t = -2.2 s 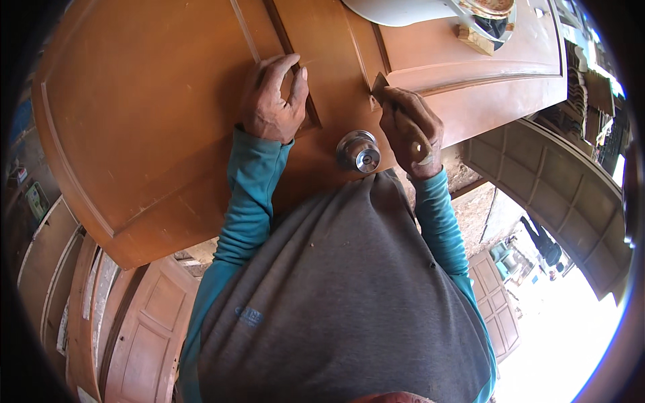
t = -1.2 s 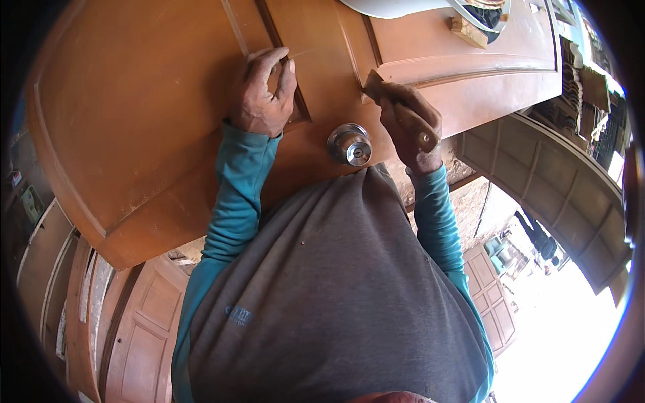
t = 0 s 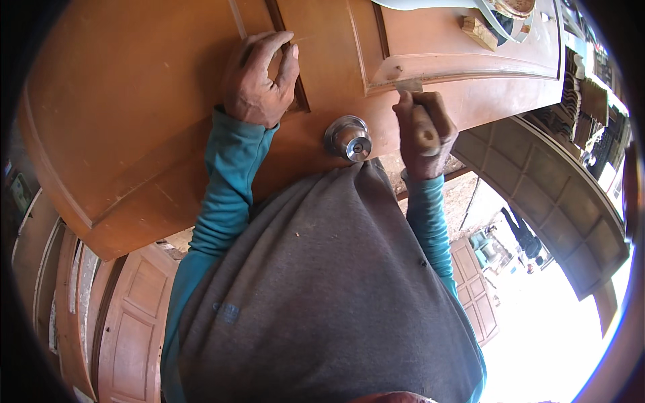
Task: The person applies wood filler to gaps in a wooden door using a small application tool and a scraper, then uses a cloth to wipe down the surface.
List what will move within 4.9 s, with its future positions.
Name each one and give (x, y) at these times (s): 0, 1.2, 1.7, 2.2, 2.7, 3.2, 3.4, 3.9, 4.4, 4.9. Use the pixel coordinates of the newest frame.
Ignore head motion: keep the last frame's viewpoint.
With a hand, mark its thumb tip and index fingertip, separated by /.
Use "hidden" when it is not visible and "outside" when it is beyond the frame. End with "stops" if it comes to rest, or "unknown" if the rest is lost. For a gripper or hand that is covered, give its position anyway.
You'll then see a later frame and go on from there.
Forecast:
scraper with worn wooden handle: (418, 116) (468, 109) (518, 67) (519, 46) stops
putty knife with orange handle: hidden (548, 18) (548, 18) (548, 18) (548, 18) (534, 9) (539, 12) (515, 87) (430, 92) (401, 100)
left hand: (292, 50)/(288, 36) (287, 46)/(281, 32) (260, 61)/(251, 44) (448, 132)/(443, 102) (410, 114)/(397, 102) (411, 124)/(401, 116) (411, 122)/(403, 114) (411, 126)/(405, 119) (425, 136)/(412, 128) (410, 145)/(392, 139)
right hand: (404, 97)/(411, 103) (456, 96)/(470, 89) (503, 65)/(513, 61) (507, 62)/(524, 46) (507, 39)/(518, 25) (532, 11)/outside (537, 13)/(533, 5) (506, 82)/(507, 67) (442, 85)/(420, 84) (421, 89)/(387, 97)

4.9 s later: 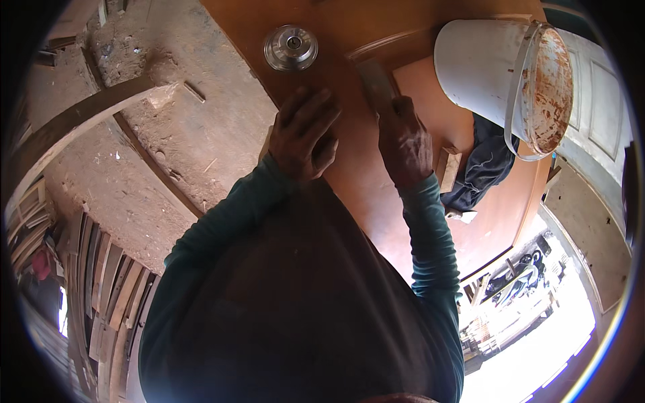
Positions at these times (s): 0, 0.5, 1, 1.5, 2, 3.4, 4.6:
putty knife with orange handle: (386, 98) (383, 93) (399, 166) (408, 167) (406, 162) (403, 148) (406, 168)
right hand: (392, 125)/(377, 91) (388, 116)/(380, 84) (401, 179)/(399, 158) (409, 181)/(402, 158) (410, 174)/(399, 152) (406, 160)/(395, 136) (409, 182)/(403, 160)

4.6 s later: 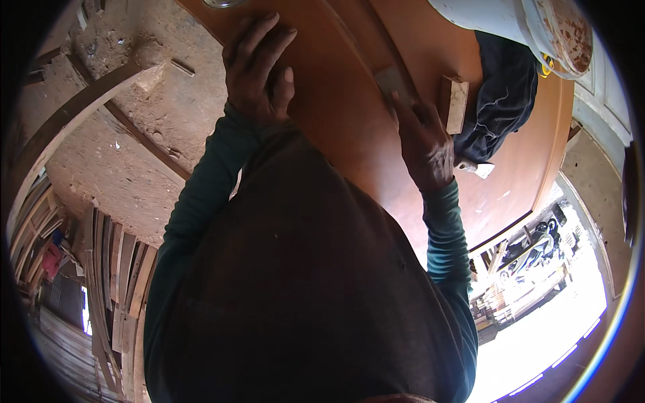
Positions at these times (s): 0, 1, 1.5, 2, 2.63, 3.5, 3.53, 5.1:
putty knife with orange handle: (399, 101) (388, 73) (430, 52) (400, 119) (396, 67) (385, 38) (380, 25) (405, 102)
right hand: (407, 120)/(395, 92) (399, 95)/(378, 61) (432, 66)/(436, 50) (412, 124)/(406, 106) (403, 86)/(398, 66) (387, 46)/(365, 22) (381, 35)/(359, 10) (411, 115)/(392, 76)

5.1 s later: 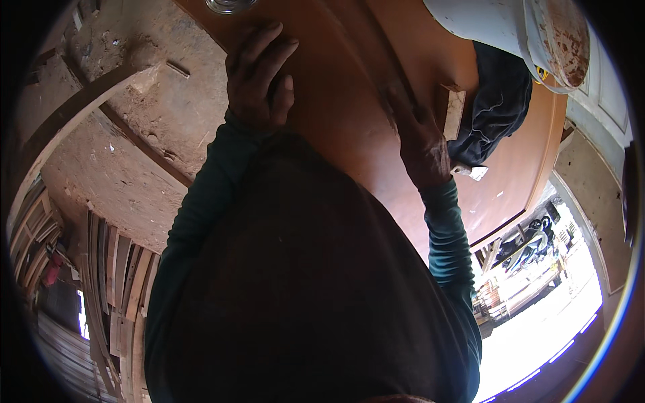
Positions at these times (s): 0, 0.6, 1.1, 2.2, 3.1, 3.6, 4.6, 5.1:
putty knife with orange handle: (403, 109) (385, 72) (378, 66) (387, 78) (367, 38) (357, 19) (409, 85) (373, 220)
left hand: (289, 73)/(290, 38) (289, 71)/(293, 40) (288, 71)/(294, 39) (289, 71)/(292, 39) (288, 72)/(294, 40) (285, 74)/(291, 41) outside (316, 96)/(302, 65)
right hand: (408, 121)/(391, 84) (390, 82)/(369, 51) (385, 79)/(360, 44) (392, 97)/(376, 61) (369, 68)/(356, 38) (370, 46)/(352, 16) (394, 100)/(410, 76) (372, 227)/(380, 214)

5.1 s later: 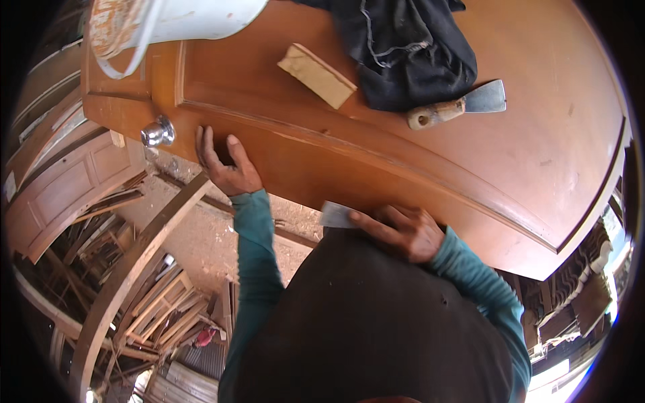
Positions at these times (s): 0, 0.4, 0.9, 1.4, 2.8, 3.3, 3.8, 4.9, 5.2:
putty knife with orange handle: (359, 221) (392, 229) (412, 156) (289, 113) (386, 192) (478, 253) (505, 252) (488, 263) (474, 244)
left hand: (234, 134)/(208, 124) (229, 136)/(206, 123) (243, 132)/(225, 121) (246, 133)/(229, 121) (258, 114)/(231, 95) unknown
right hand: (376, 230)/(350, 209) (401, 234)/(389, 217) (430, 176)/(408, 151) (325, 132)/(283, 109) (394, 208)/(396, 186) (467, 260)/(488, 253) (494, 253)/(513, 252) (480, 264)/(500, 264) (456, 253)/(471, 239)

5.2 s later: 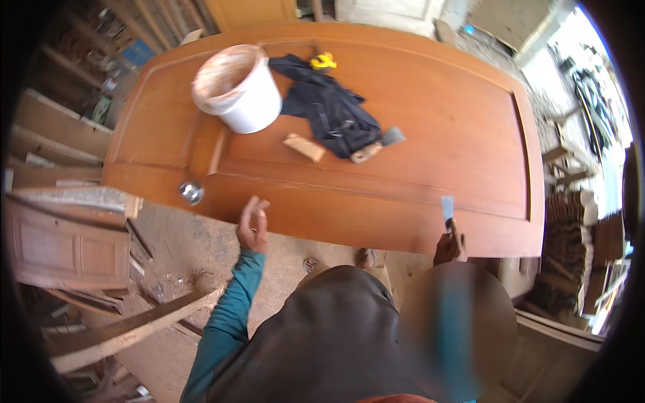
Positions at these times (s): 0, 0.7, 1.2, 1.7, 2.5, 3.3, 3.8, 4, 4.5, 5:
putty knife with orange handle: (450, 223) (243, 230) (165, 228) (148, 210) (110, 221) (117, 198) (119, 191) (127, 184) (127, 198) (127, 212)
dark cloth: (328, 109) (328, 109) (328, 109) (367, 120) (127, 158) (141, 154) (136, 154) stops
left hand: (260, 215)/(255, 202) (232, 281)/(232, 272) (160, 219)/(181, 212) (146, 200)/(157, 196) (108, 213)/(115, 208) (152, 257)/(155, 259) (120, 184)/(124, 186) (126, 178)/(129, 181) (136, 223)/(137, 225) (132, 213)/(135, 213)
right hand: (442, 237)/(446, 221) (253, 242)/(246, 227) (277, 144)/(283, 136) (375, 110)/(391, 108) (127, 162)/(123, 144) (140, 151)/(145, 136) (135, 152)/(139, 140) (133, 151)/(138, 140) stops

